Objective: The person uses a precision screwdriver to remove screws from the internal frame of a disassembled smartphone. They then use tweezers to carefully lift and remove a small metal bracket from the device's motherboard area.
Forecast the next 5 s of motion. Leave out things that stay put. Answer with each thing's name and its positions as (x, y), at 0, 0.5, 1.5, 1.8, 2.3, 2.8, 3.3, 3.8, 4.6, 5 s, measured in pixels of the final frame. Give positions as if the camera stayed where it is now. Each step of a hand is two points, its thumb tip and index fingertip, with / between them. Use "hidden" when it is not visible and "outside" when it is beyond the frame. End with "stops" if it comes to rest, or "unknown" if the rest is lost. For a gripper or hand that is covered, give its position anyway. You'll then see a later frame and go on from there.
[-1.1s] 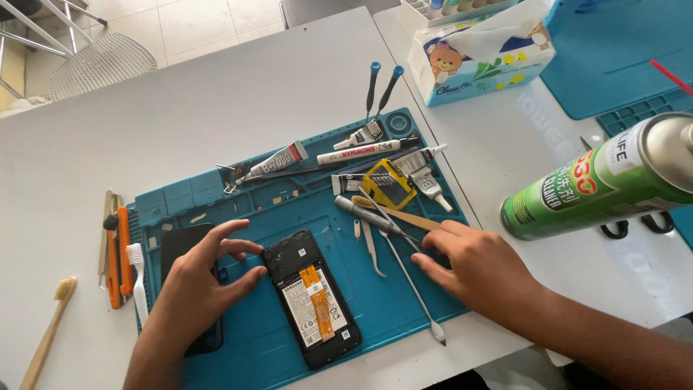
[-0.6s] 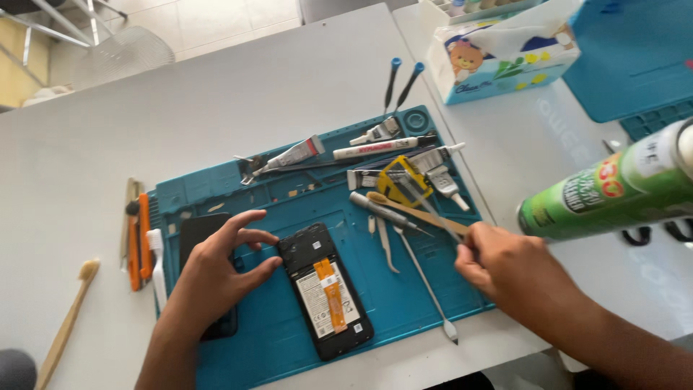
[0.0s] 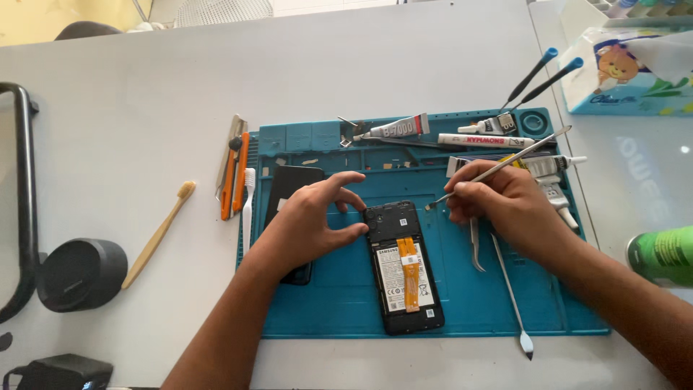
thin metal pry tool: (498, 167) (494, 182) (484, 187) (479, 186) (473, 185) (477, 186) (480, 192) (488, 221) (479, 224) (478, 226)
metal spudger with spade-shaped tip: (511, 290) (511, 290) (511, 290) (511, 290) (484, 290) stops
left hand: (362, 230)/(364, 178) (362, 232)/(364, 179) (371, 244)/(371, 185) (370, 244)/(371, 184) (382, 247)/(387, 188) (381, 247)/(385, 186) (381, 246)/(385, 185) (380, 246)/(386, 185) (386, 242)/(391, 184) (392, 242)/(395, 182)
right hand: (464, 186)/(447, 188) (456, 198)/(447, 199) (452, 203)/(442, 208) (451, 204)/(439, 207) (448, 202)/(442, 198) (467, 182)/(450, 187) (499, 182)/(521, 149) (515, 237)/(513, 207) (452, 235)/(442, 222) (449, 241)/(447, 225)

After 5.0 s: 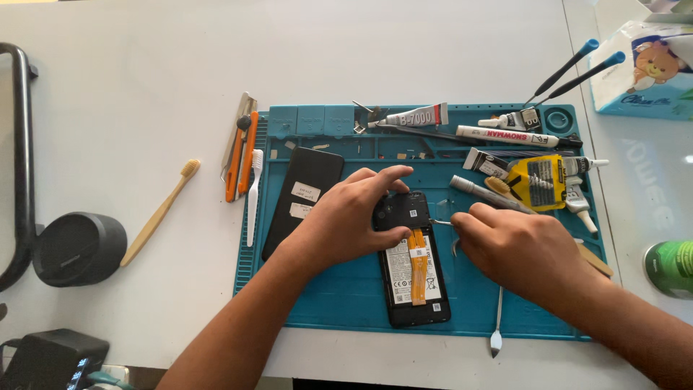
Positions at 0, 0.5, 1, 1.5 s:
thin metal pry tool: (493, 225) (500, 210) stops
right hand: (460, 238)/(459, 222) (466, 230)/(445, 210) (460, 222)/(448, 222) (461, 215)/(452, 220)

